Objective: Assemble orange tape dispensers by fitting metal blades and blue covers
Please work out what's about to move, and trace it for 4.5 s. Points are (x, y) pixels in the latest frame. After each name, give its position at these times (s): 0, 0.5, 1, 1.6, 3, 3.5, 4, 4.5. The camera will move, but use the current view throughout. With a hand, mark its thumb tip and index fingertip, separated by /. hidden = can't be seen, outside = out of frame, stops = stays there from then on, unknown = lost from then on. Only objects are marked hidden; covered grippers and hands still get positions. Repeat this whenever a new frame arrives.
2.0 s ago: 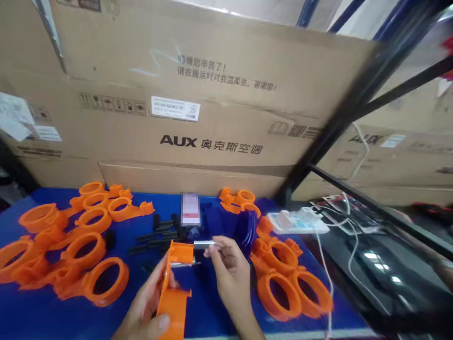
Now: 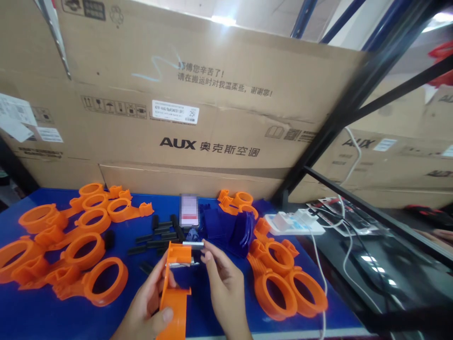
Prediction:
orange tape dispenser body: (172, 293) (173, 293) (150, 291) (159, 298) (171, 305) stops
metal blade: (193, 245) (183, 243) (157, 237) (168, 248) (178, 256) (174, 259) (182, 255) (179, 257)
left hand: (168, 301)/(170, 252) (171, 290)/(171, 252) (150, 265)/(151, 262) (160, 273)/(160, 253) (174, 280)/(171, 258) (175, 262)/(174, 275) (181, 257)/(179, 268) (178, 260)/(176, 270)
right hand: (206, 252)/(204, 241) (202, 261)/(189, 245) (209, 274)/(205, 260) (177, 254)/(175, 249) (189, 268)/(188, 261) (206, 276)/(194, 257) (210, 279)/(207, 276) (203, 281)/(198, 269)

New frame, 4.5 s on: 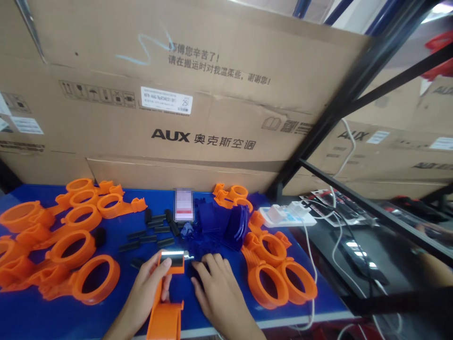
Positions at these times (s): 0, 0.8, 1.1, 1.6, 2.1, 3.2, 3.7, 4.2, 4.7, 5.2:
orange tape dispenser body: (165, 300) (163, 301) (162, 302) (164, 303) (163, 304) (162, 309) (161, 308) (170, 312) (177, 313) (171, 307)
small blue side cap: hidden (194, 264) (187, 266) (186, 266) (183, 271) (188, 270) (188, 271) (191, 273) (191, 266) (180, 260)
left hand: (171, 256)/(169, 266) (169, 256)/(171, 266) (169, 256)/(168, 270) (177, 270)/(176, 259) (175, 267)/(174, 267) (176, 274)/(175, 269) (175, 279)/(177, 267) unknown
right hand: (196, 275)/(192, 264) (195, 270)/(194, 244) (187, 274)/(182, 248) (187, 273)/(185, 254) (185, 274)/(185, 270) (186, 280)/(197, 288) (181, 288)/(191, 288) (192, 271)/(183, 246) (192, 267)/(194, 244) (190, 254)/(187, 238)

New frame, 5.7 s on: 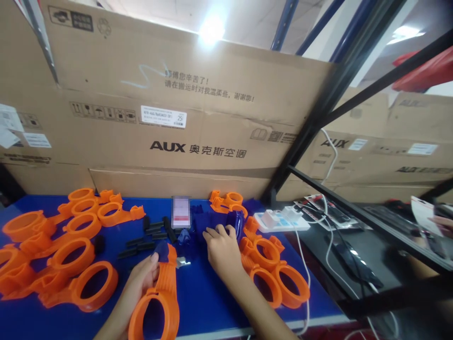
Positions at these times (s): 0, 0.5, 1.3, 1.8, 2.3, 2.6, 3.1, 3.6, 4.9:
orange tape dispenser body: (159, 297) (165, 293) (183, 294) (180, 291) (190, 278) (190, 279) (181, 267) (185, 266) (165, 227)
metal blade: hidden hidden (168, 249) (163, 244) (161, 247) (160, 249) (159, 253) hidden (143, 200)
small blue side cap: (162, 251) (167, 250) (162, 268) (158, 259) (167, 255) (167, 256) hidden hidden hidden
curved blue cover: hidden hidden (202, 252) (202, 248) (199, 258) (196, 258) (193, 270) (184, 290) hidden
left hand: (163, 252)/(166, 262) (168, 250)/(175, 250) (164, 266)/(175, 241) (162, 258)/(171, 241) (170, 257)/(167, 242) (168, 258)/(166, 243) (167, 258)/(168, 238) (177, 266)/(164, 249) (158, 233)/(146, 216)
right hand: (209, 240)/(203, 235) (213, 242)/(209, 242) (214, 245)/(214, 236) (209, 256)/(205, 238) (202, 265)/(199, 250) (200, 263)/(197, 252) (195, 285)/(198, 259) (195, 306)/(190, 292) (170, 243)/(171, 223)

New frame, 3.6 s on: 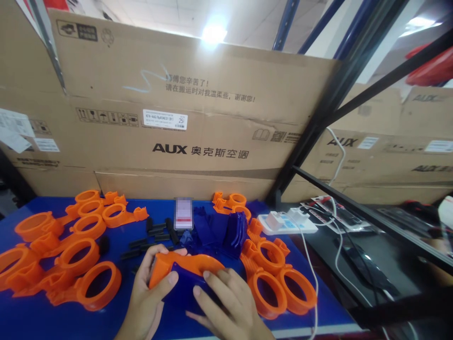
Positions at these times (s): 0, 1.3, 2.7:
orange tape dispenser body: (185, 267) (167, 228) (152, 199)
orange tape dispenser body: (122, 215) (122, 215) (186, 230)
left hand: (178, 268)/(166, 250) (160, 234)/(149, 217) (185, 257)/(183, 260)
right hand: (197, 309)/(191, 294) (171, 244)/(172, 225) (188, 218)/(187, 217)

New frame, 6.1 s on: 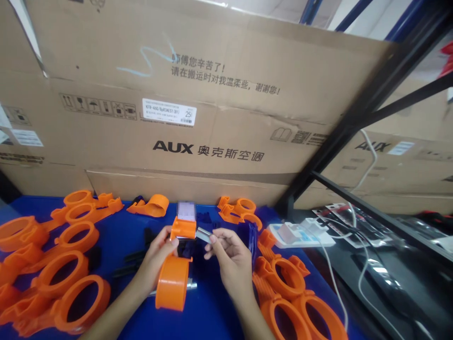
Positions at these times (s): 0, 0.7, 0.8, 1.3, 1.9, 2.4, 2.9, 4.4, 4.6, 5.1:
orange tape dispenser body: (175, 265) (180, 279) (180, 279) (175, 279) (172, 280) (172, 282) (168, 282) hidden hidden hidden
left hand: (179, 237)/(178, 236) (184, 245)/(186, 238) (184, 244)/(185, 238) (182, 241)/(183, 242) (181, 240)/(186, 240) (182, 240)/(186, 238) (178, 236)/(184, 238) unknown
right hand: (212, 235)/(214, 232) (219, 233)/(222, 228) (218, 234)/(222, 229) (217, 235)/(222, 231) (216, 236)/(221, 235) (216, 237)/(221, 241) (214, 240)/(222, 246) (195, 255)/(187, 242) (174, 274)/(174, 259) (201, 246)/(199, 240)

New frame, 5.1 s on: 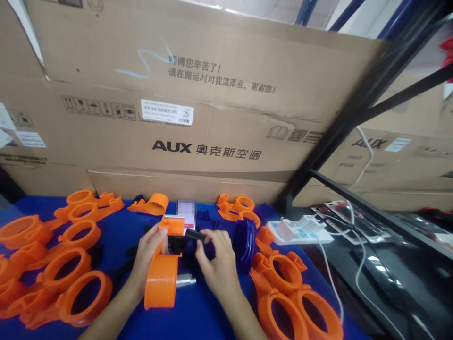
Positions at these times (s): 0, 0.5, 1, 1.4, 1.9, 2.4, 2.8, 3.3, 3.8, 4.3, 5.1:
orange tape dispenser body: hidden (180, 281) (182, 278) (181, 278) (179, 280) (176, 284) (167, 279) (167, 278) (168, 279) (176, 283) (181, 279)
metal blade: hidden (188, 229) (189, 229) (189, 229) (184, 228) (179, 227) (174, 227) (175, 227) (175, 227) (181, 231) (181, 232)
black roller: (196, 235) (192, 236) (192, 236) (193, 237) (193, 238) (187, 240) (176, 232) (177, 232) (178, 233) (183, 237) (183, 238)
right hand: (200, 242)/(198, 236) (201, 241)/(197, 228) (201, 242)/(197, 229) (201, 244)/(196, 232) (201, 245)/(196, 233) (198, 251)/(190, 237) (197, 250)/(193, 242) (196, 255)/(194, 252) (200, 244)/(199, 229) (197, 244)/(196, 240) (199, 247)/(192, 229)

